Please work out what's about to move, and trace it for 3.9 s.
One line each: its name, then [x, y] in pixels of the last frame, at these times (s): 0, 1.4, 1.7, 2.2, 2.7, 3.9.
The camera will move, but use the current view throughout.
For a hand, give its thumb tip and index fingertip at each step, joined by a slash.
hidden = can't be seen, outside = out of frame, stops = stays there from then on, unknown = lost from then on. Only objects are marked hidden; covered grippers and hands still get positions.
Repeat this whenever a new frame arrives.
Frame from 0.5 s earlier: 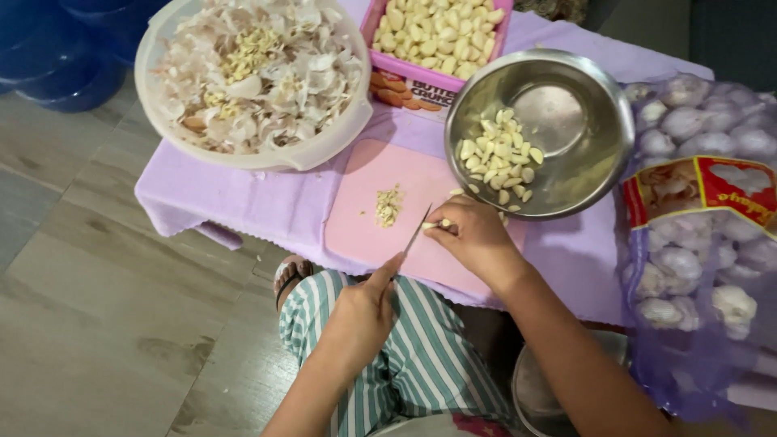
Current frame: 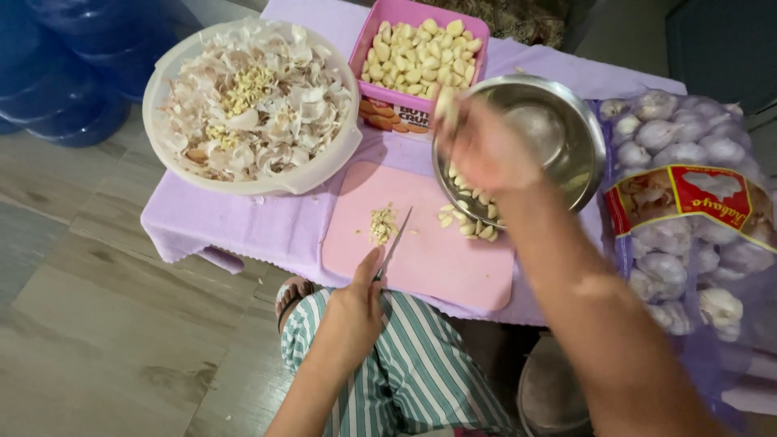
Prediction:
small kitchen knife: [388, 254] [386, 263] [382, 260] [388, 259] [388, 257] [409, 266]
peeled garlic clove: hidden [433, 234] [430, 233] [425, 230] [478, 44] hidden
left hand: [374, 289]/[375, 249] [374, 297]/[374, 263] [369, 298]/[369, 262] [374, 300]/[372, 263] [372, 302]/[368, 263] [388, 315]/[398, 277]
right hand: [456, 96]/[442, 92] [455, 229]/[432, 213] [426, 241]/[407, 215] [418, 231]/[412, 227] [441, 41]/[441, 50] [429, 247]/[429, 242]

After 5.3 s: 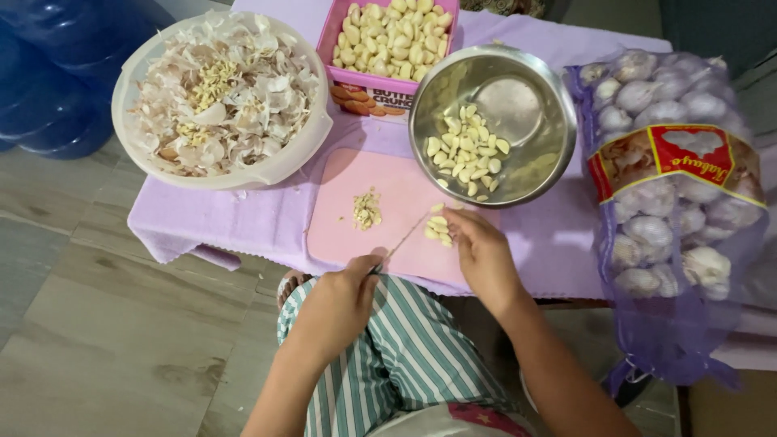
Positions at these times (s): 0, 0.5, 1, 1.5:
small kitchen knife: [392, 252] [383, 255] [374, 255] [373, 256]
handful of peeled garlic cloves: [439, 228] [430, 229] [428, 226] [426, 221]
left hand: [370, 284]/[377, 263] [360, 290]/[370, 264] stops
right hand: [461, 237]/[443, 213] [416, 244]/[423, 211] [426, 237]/[426, 219] [424, 228]/[426, 217]

